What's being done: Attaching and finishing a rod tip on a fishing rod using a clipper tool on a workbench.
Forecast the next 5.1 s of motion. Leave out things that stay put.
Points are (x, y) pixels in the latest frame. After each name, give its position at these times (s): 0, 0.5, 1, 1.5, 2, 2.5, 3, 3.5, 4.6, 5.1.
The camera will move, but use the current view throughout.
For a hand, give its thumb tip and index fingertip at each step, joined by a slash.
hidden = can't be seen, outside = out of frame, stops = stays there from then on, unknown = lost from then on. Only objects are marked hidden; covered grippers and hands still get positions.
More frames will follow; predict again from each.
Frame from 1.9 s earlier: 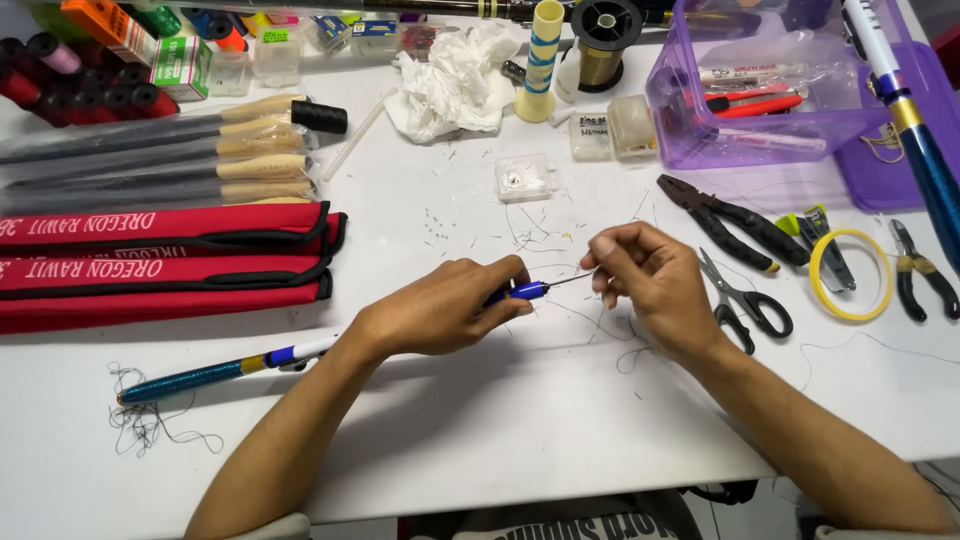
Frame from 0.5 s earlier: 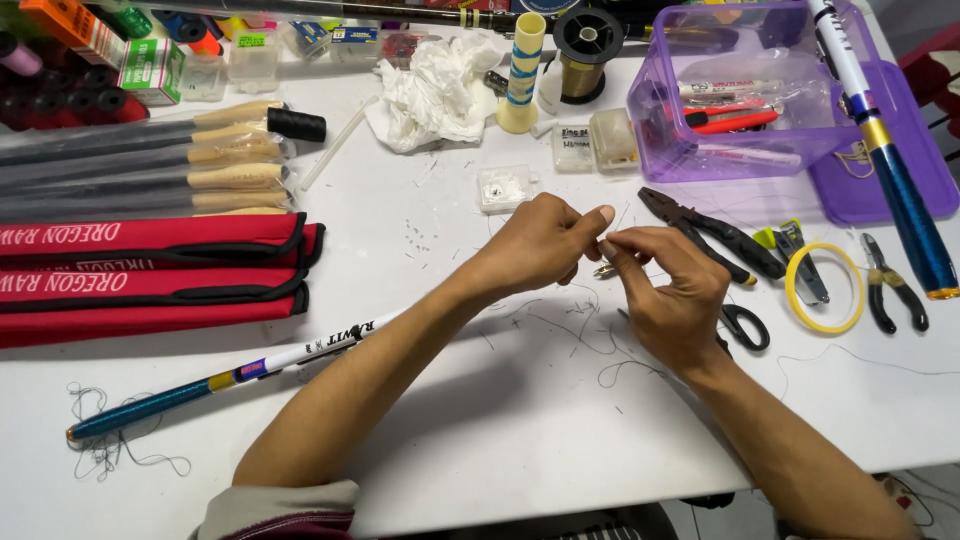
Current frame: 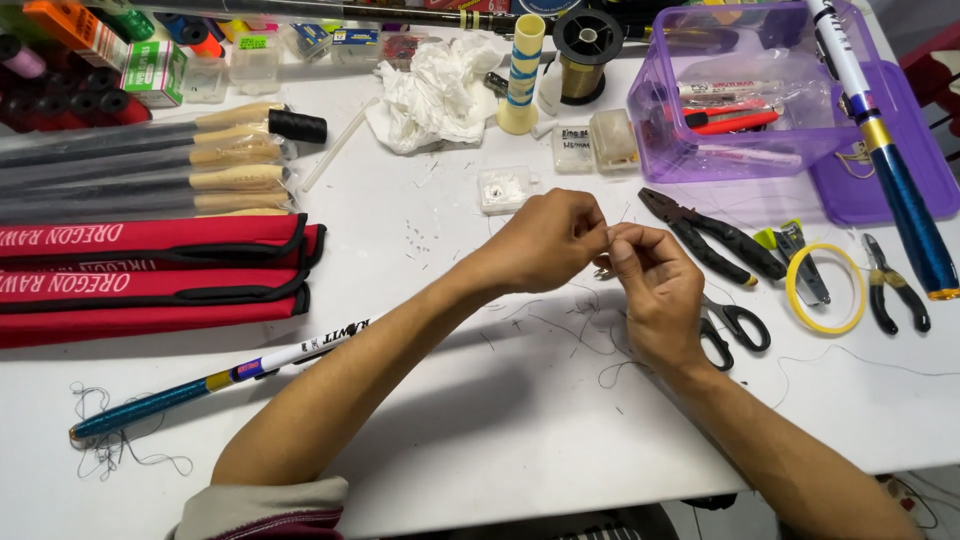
left hand: (607, 227)/(598, 245) (590, 245)/(596, 237) (592, 231)/(597, 234) (590, 229)/(594, 236) (592, 226)/(597, 236) (591, 230)/(596, 235) (601, 243)/(620, 231) (592, 237)/(613, 236) (603, 234)/(613, 223) (592, 252)/(605, 252)
right hand: (617, 242)/(611, 245) (616, 245)/(614, 244) (610, 238)/(613, 230) (609, 239)/(638, 235) (607, 239)/(634, 229) (605, 248)/(633, 238) (616, 246)/(645, 240) (613, 246)/(646, 241) (607, 245)/(603, 247) (640, 234)/(635, 242)

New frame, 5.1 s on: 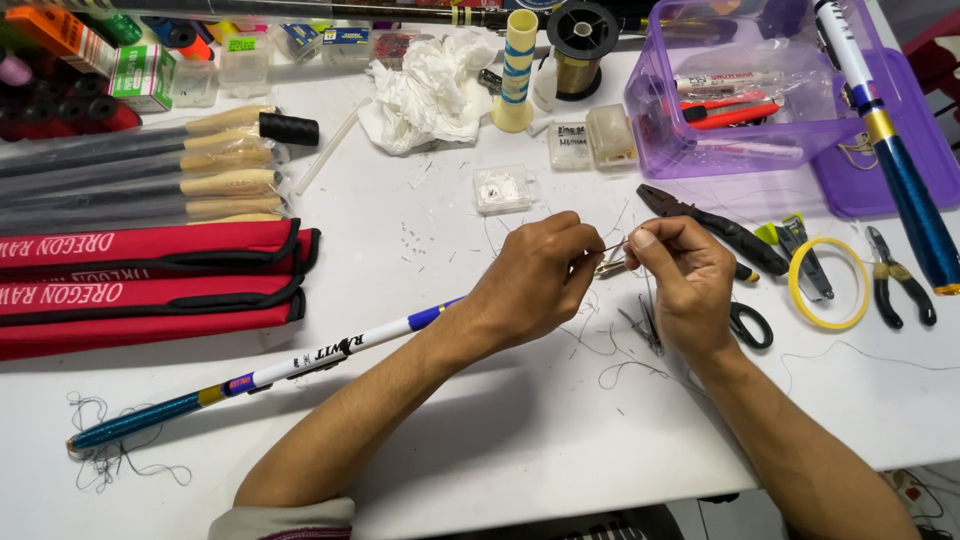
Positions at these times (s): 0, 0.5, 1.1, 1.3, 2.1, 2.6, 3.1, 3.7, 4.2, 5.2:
blue and white telescopic fishing rod: (342, 348) (342, 346) (338, 351) (340, 355) (385, 432) (294, 410) (319, 429) (440, 477) (430, 476) (397, 500)
left hand: (589, 254)/(602, 253) (594, 250)/(602, 246) (491, 279)/(476, 250) (396, 355)/(391, 326) (429, 345)/(461, 342) (437, 369)/(429, 369) (443, 372)/(440, 377) (484, 419)/(498, 429) (477, 389)/(457, 414) (448, 447)/(397, 471)
right hand: (637, 234)/(632, 242) (652, 225)/(618, 231) (637, 239)/(628, 244) (639, 240)/(630, 244) (602, 269)/(580, 255) (545, 306)/(518, 316) (565, 284)/(550, 292) (587, 255)/(591, 240) (498, 225)/(504, 210) (483, 270)/(490, 256)

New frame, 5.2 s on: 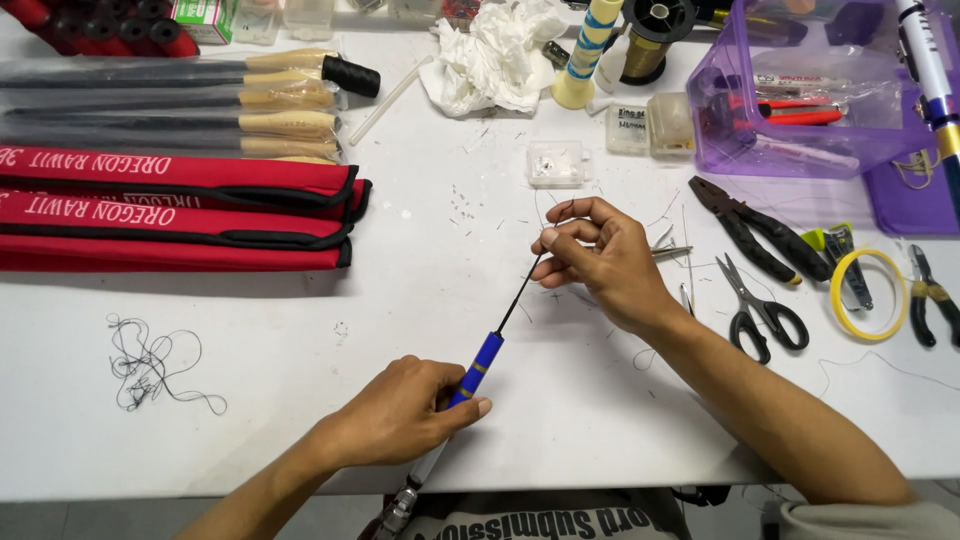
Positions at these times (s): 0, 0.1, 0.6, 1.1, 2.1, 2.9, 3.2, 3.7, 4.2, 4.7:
blue and white telescopic fishing rod: (438, 447) (439, 447) (438, 443) (426, 436) (375, 419) (371, 406) stops
silver nail clipper: (686, 301) (686, 301) (686, 301) (686, 301) (711, 285) (491, 184) (485, 186) stops
left hand: (488, 404)/(437, 421) (487, 406)/(437, 422) (537, 313)/(534, 296) (521, 262)/(535, 268) (436, 224)/(457, 224) (426, 223)/(441, 214) stops
right hand: (544, 235)/(549, 223) (546, 238)/(551, 227) (553, 241)/(556, 227) (670, 165)/(626, 186) (666, 268)/(678, 286) (497, 197)/(507, 168) (489, 200)/(500, 178) (481, 201)/(495, 184) stops

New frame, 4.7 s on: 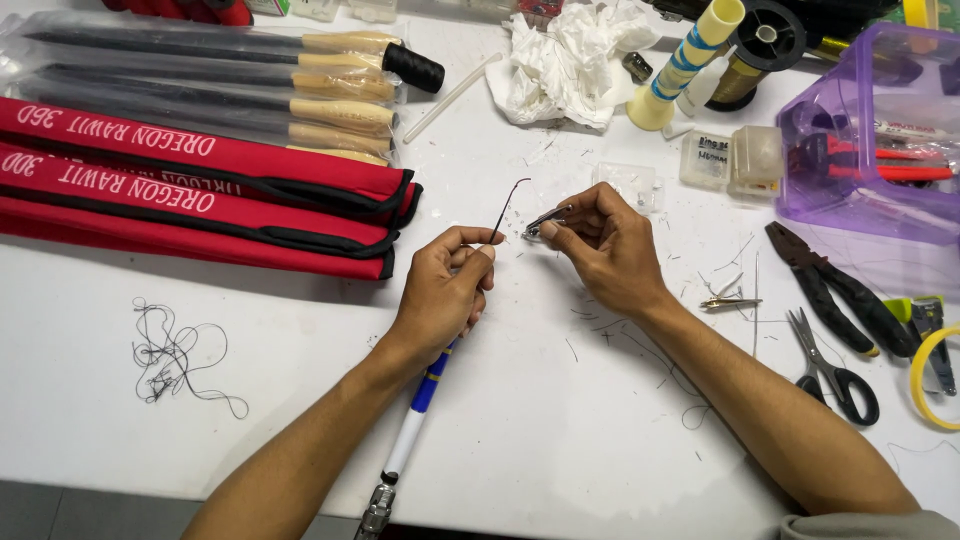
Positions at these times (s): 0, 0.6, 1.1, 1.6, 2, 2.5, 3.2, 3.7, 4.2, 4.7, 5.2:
blue and white telescopic fishing rod: (405, 441) (420, 446) (456, 435) (454, 429) (453, 431) (459, 435) (518, 436) (523, 419) (518, 417) (534, 406) (552, 405)
silver nail clipper: (547, 220) (652, 183) (661, 194) (648, 197) (645, 199) (681, 184) (880, 225) outside outside (787, 197) (793, 193)
left hand: (485, 251)/(501, 241) (510, 255)/(527, 249) (557, 252)/(572, 248) (550, 250)/(565, 246) (550, 250)/(565, 247) (560, 247)/(578, 244) (665, 241)/(679, 248) (654, 222)/(668, 229) (646, 216)/(659, 230) (665, 204)/(676, 213) (690, 193)/(697, 194)
right hand: (546, 227)/(560, 212) (638, 186)/(664, 175) (647, 199)/(667, 190) (638, 207)/(654, 194) (636, 209)/(649, 194) (668, 192)/(690, 180) (841, 246)/(896, 250) outside outside (740, 228)/(797, 227) (745, 221)/(805, 215)

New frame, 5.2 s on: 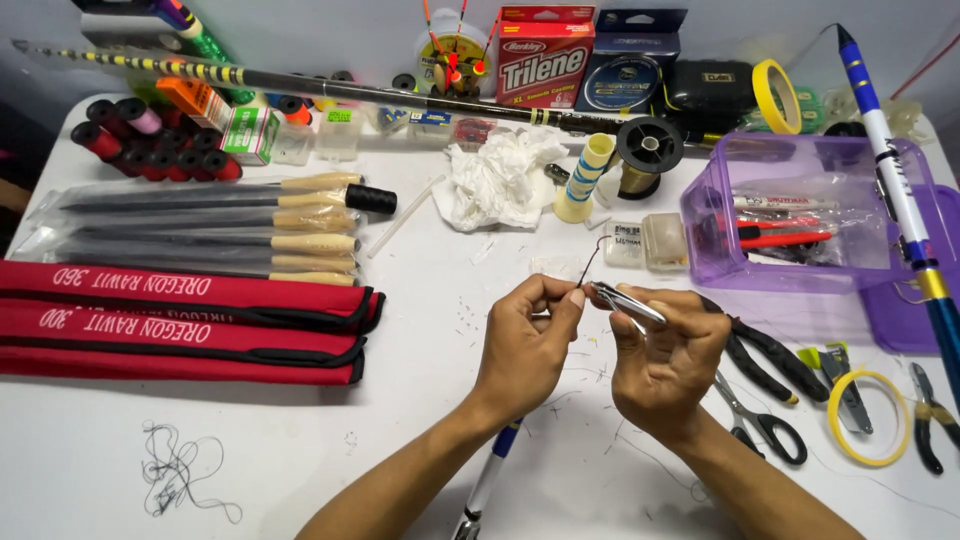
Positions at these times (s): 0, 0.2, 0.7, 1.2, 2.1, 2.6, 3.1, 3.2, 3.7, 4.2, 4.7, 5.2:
blue and white telescopic fishing rod: (485, 484) (486, 475) (490, 458) (492, 469) stops
silver nail clipper: (626, 306) (633, 309) (628, 309) (629, 316) (627, 320) (628, 323) (627, 323) stops
left hand: (577, 294)/(587, 292) (585, 296)/(593, 305) (586, 294)/(591, 305) (586, 298)/(589, 310) (588, 302)/(593, 314) (588, 304)/(593, 316) (589, 303)/(596, 316) (590, 301)/(596, 314) (591, 302)/(594, 319) (591, 302)/(591, 324) stops
right hand: (617, 317)/(658, 310) (626, 325)/(670, 318) (620, 328)/(665, 312) (622, 338)/(668, 324) (620, 341)/(666, 323) (621, 346)/(661, 329) (619, 345)/(664, 332) stops

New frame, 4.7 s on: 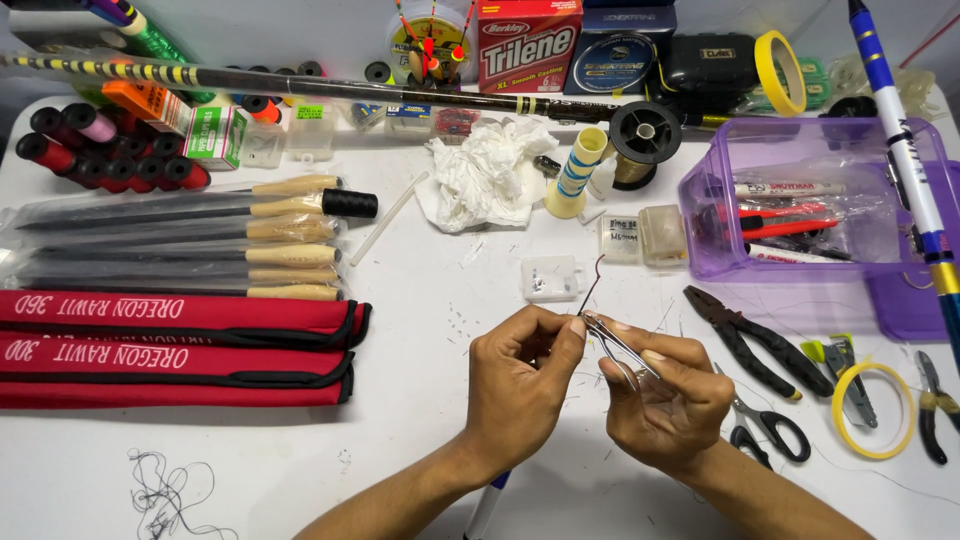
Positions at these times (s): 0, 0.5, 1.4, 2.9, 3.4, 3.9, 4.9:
silver nail clipper: (618, 349) (618, 350) (615, 350) (613, 351) (615, 351) (613, 351) (634, 336)
right hand: (611, 368)/(659, 359) (608, 367)/(658, 358) (605, 367)/(649, 356) (603, 366)/(650, 360) (603, 366)/(650, 357) (602, 368)/(649, 359) (623, 361)/(682, 346)

